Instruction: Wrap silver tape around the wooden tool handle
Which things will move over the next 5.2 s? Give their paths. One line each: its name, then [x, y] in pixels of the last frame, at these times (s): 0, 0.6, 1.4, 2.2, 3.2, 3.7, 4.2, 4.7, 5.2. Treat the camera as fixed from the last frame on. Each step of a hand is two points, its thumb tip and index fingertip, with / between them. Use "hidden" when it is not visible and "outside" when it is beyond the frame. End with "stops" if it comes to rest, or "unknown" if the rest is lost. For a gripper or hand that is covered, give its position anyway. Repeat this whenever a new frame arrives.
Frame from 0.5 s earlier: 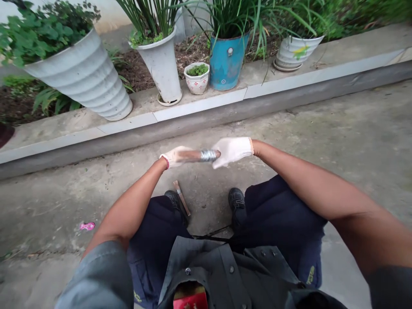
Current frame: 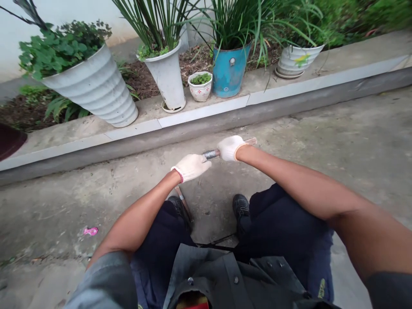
wooden stick with thick silver wrapping: [218, 165] [216, 170] [214, 153] [210, 156] [217, 155] [220, 157] [221, 164] [223, 161] [221, 157]
wooden stick with thin wire winding: [184, 203] [184, 203] [184, 203] [184, 203] [191, 196] [192, 202] [193, 204] [194, 208] [193, 210]
left hand: [210, 163]/[203, 171] [196, 157]/[193, 164] [202, 167]/[196, 176] [206, 174]/[198, 179] [208, 172]/[199, 181] [200, 166]/[195, 172] [209, 178]/[202, 187] [204, 168]/[198, 175] [208, 180]/[198, 187]

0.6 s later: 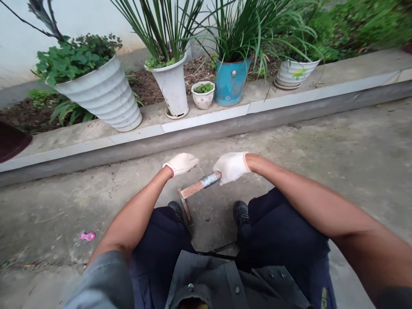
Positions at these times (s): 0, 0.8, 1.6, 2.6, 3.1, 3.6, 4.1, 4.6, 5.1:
wooden stick with thick silver wrapping: [218, 175] [217, 159] [212, 162] [219, 161] [222, 163] [223, 169] [225, 166] [223, 163] [221, 159]
wooden stick with thin wire winding: [185, 207] [185, 207] [185, 207] [194, 201] [194, 207] [195, 209] [195, 214] stops
left hand: [199, 162]/[195, 169] [205, 172]/[198, 181] [208, 179]/[200, 184] [210, 177]/[202, 186] [202, 171]/[197, 177] [212, 184]/[204, 192] [206, 173]/[200, 180] [211, 185]/[200, 192] [204, 179]/[199, 184]
right hand: [222, 183]/[224, 178] [211, 172]/[219, 167] [215, 168]/[215, 165] [220, 166]/[221, 163] [219, 178]/[225, 173] [231, 176]/[228, 172] [223, 180]/[229, 174] unknown

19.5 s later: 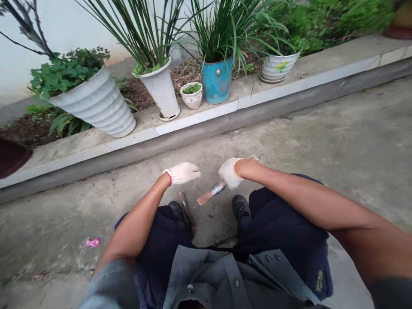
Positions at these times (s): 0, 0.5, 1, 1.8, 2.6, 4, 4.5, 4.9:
wooden stick with thick silver wrapping: [225, 183] [216, 153] [221, 161] [216, 149] [221, 179] hidden [216, 148] [223, 182]
left hand: [200, 175]/[194, 182] [203, 178]/[204, 181] [198, 175]/[198, 176] [204, 168]/[199, 179] [204, 179]/[197, 186] [202, 173]/[196, 182] [200, 167]/[196, 176] [199, 167]/[194, 176]
right hand: [232, 187]/[232, 184] [216, 162]/[221, 158] [219, 178]/[226, 173] [212, 160]/[220, 158] [229, 184]/[227, 182] unknown

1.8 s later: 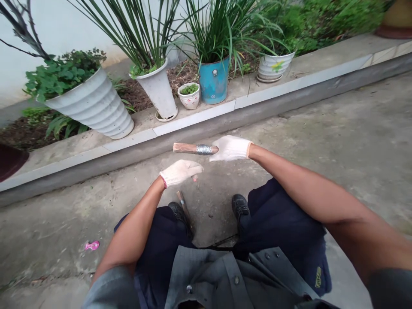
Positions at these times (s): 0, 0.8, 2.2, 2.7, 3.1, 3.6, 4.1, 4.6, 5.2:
wooden stick with thick silver wrapping: [214, 149] [220, 179] hidden [214, 148] [222, 181] [216, 152] [223, 171] [217, 155] [220, 164]
left hand: [203, 169]/[198, 179] [203, 179]/[196, 186] [201, 173]/[195, 182] [199, 167]/[195, 177] [198, 167]/[193, 176] [201, 172]/[196, 181] [199, 169]/[196, 176] [202, 176]/[197, 186] [198, 173]/[196, 180]
right hand: [210, 161]/[219, 158] [227, 184]/[226, 182] unknown

